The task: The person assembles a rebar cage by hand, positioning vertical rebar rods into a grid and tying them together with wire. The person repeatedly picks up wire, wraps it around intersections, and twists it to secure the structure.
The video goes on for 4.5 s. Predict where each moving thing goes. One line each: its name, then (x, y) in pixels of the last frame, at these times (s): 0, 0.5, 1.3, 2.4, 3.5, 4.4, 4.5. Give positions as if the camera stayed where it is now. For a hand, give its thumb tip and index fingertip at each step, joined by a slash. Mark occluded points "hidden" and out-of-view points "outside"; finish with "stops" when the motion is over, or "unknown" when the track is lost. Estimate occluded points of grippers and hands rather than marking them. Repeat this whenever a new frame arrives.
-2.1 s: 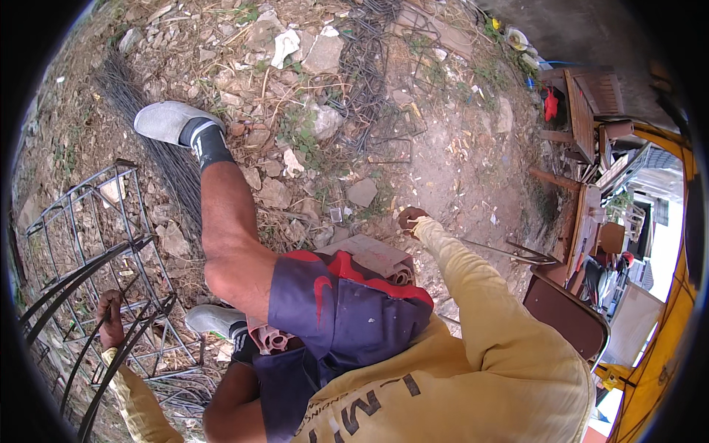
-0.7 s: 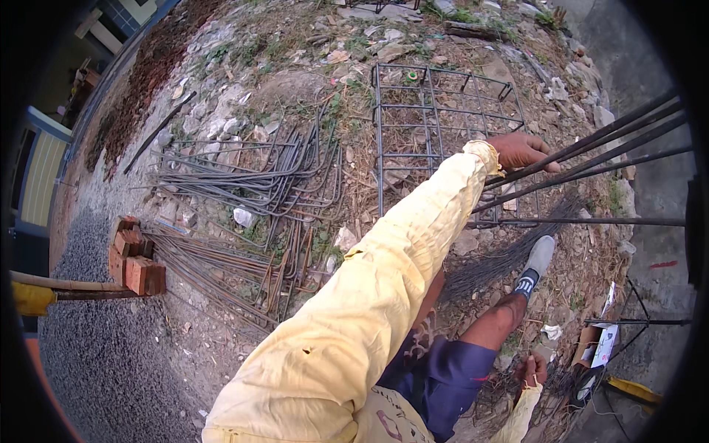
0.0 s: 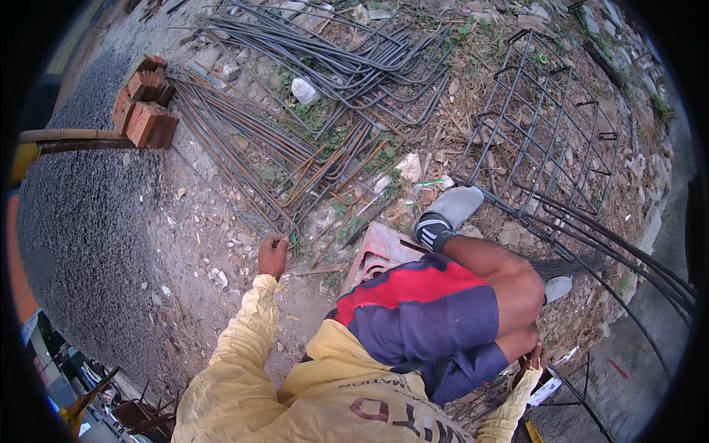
metal wire-cutting pliers: (366, 219) (364, 219) (356, 174) (544, 321) (542, 236) (533, 228) (535, 232)
left hand: (289, 241)/(288, 241) (352, 240)/(349, 239) (345, 197)/(342, 193) (595, 270)/(593, 252) (628, 241)/(618, 243) (629, 234)/(620, 234) (629, 235)/(620, 235)
right hand: (541, 343)/(537, 342) (541, 349)/(537, 348) (533, 347)/(535, 341) (528, 319)/(530, 312) (531, 250)/(535, 240) (527, 238)/(533, 239) (526, 237)/(532, 238)

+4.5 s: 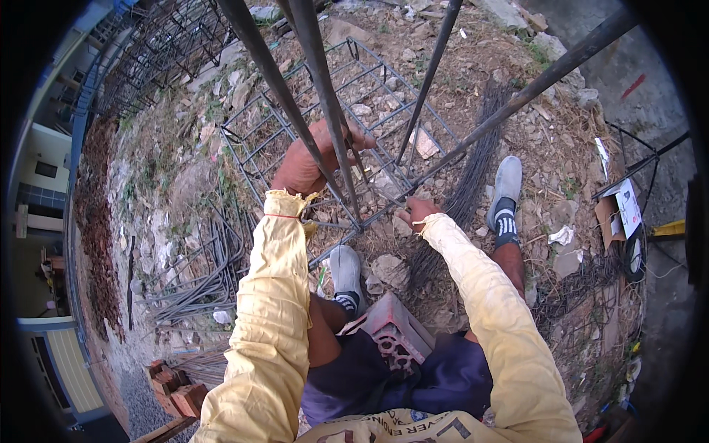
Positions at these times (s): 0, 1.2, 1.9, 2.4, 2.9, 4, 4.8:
metal wire-cutting pliers: (397, 203) (387, 211) (399, 220) (398, 206) (398, 205) (397, 205) (402, 209)
left hand: (341, 129)/(355, 135) (342, 125)/(357, 133) (342, 126)/(355, 135) (341, 124)/(356, 137) (355, 148)/(364, 138) (340, 129)/(357, 134) (339, 128)/(357, 132)
right hand: (397, 215)/(409, 202) (389, 209)/(403, 213) (392, 206)/(394, 225) (403, 223)/(414, 199) (406, 211)/(418, 209) (402, 209)/(413, 216) (407, 221)/(425, 207)

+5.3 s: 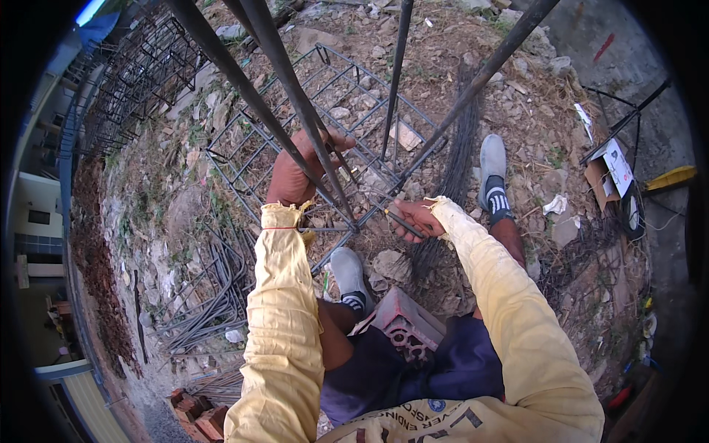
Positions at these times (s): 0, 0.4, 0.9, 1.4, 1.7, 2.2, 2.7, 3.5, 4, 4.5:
rebar cage with upright rods: (316, 127) (317, 126) (309, 130) (316, 125) (310, 153) stops
metal wire-cutting pliers: (395, 218) (389, 210) (386, 226) (393, 226) (388, 247) (427, 333) (433, 277) (444, 291) (460, 278) (459, 260)
left hand: (317, 133)/(334, 133) (315, 133)/(334, 136) (314, 136)/(331, 136) (318, 132)/(333, 129) (276, 140)/(290, 142) (369, 338)/(415, 333) (300, 316)/(313, 319) (265, 342)/(283, 350) (307, 370)/(328, 380) (355, 375)/(370, 388)
right hand: (396, 200)/(397, 224) (388, 218)/(395, 220) (381, 215)/(384, 229) (388, 211)/(390, 227) (388, 268)/(402, 264) (437, 359)/(443, 352) (457, 295)/(449, 283) (456, 293)/(436, 286) (447, 291)/(437, 281) (451, 274)/(446, 268)

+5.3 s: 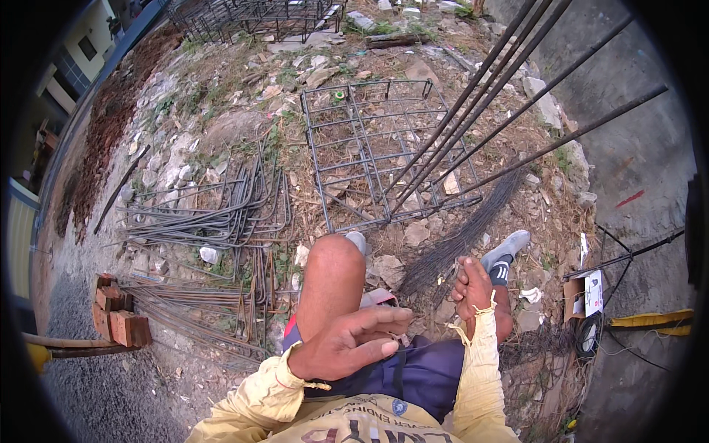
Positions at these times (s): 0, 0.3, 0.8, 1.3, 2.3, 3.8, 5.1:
rebar cage with upright rods: (382, 153) (382, 153) (381, 162) (376, 170) (392, 194) (396, 190) (396, 187)
metal wire-cutting pliers: (454, 272) (462, 253) hidden hidden hidden hidden hidden
left hand: (390, 347)/(406, 316) (286, 203)/(285, 201) (310, 177)/(315, 187) (323, 189)/(322, 188) (352, 232)/(351, 233) (368, 229)/(365, 227) (370, 229)/(363, 226)
right hand: (470, 259)/(461, 260) (482, 238)/(477, 249) (432, 211)/(417, 219) (424, 213)/(414, 217) (464, 224)/(460, 231) (472, 212)/(488, 209) (468, 205)/(486, 206)

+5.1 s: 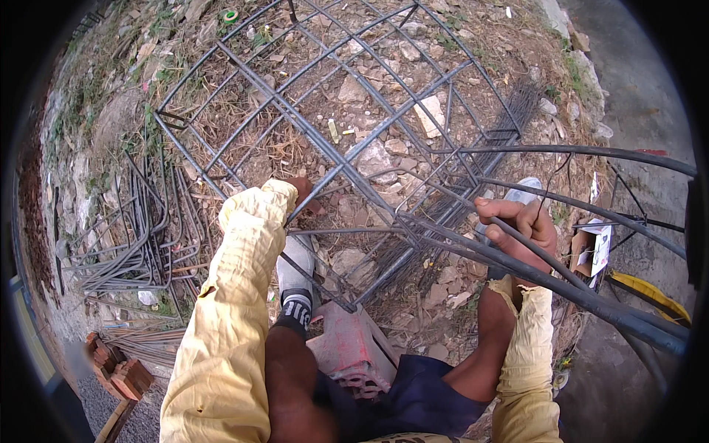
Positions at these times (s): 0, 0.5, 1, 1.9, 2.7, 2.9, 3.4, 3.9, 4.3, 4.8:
rebar cage with upright rods: (343, 155) (345, 150) (344, 147) (356, 136) (373, 118) (362, 113) (352, 144) (331, 140) (327, 140) (332, 142)
left hand: (317, 213)/(308, 204) (307, 207)/(305, 195) (291, 202)/(299, 195) (298, 200)/(302, 196) (293, 184)/(290, 179) (293, 185)/(291, 179) (307, 183)/(305, 181) (304, 188)/(305, 183) (301, 189)/(302, 185) (306, 183)/(303, 184)
right hand: (489, 229)/(523, 232) (484, 222)/(521, 228) (543, 255)/(527, 264) (416, 309)/(409, 308) unknown

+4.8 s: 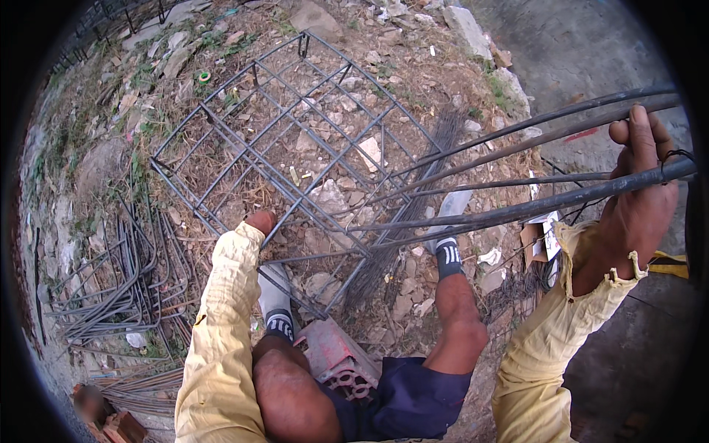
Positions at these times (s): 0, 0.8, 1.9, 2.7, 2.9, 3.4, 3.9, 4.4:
rebar cage with upright rods: (299, 177) (303, 175) (296, 183) (295, 192) (291, 195) (293, 195) (288, 189) (291, 188)
left hand: (273, 225)/(270, 226) (268, 232)/(267, 231) (268, 234)/(266, 234) (267, 238)/(267, 237) (267, 239)/(266, 236) (268, 240)/(266, 238) stops
right hand: (639, 116)/(635, 105) (648, 140)/(645, 119) (345, 317)/(341, 301) (290, 250)/(291, 251) (290, 249)/(297, 241) (294, 249)/(307, 231) (293, 247)/(301, 236) (294, 251)/(298, 250)

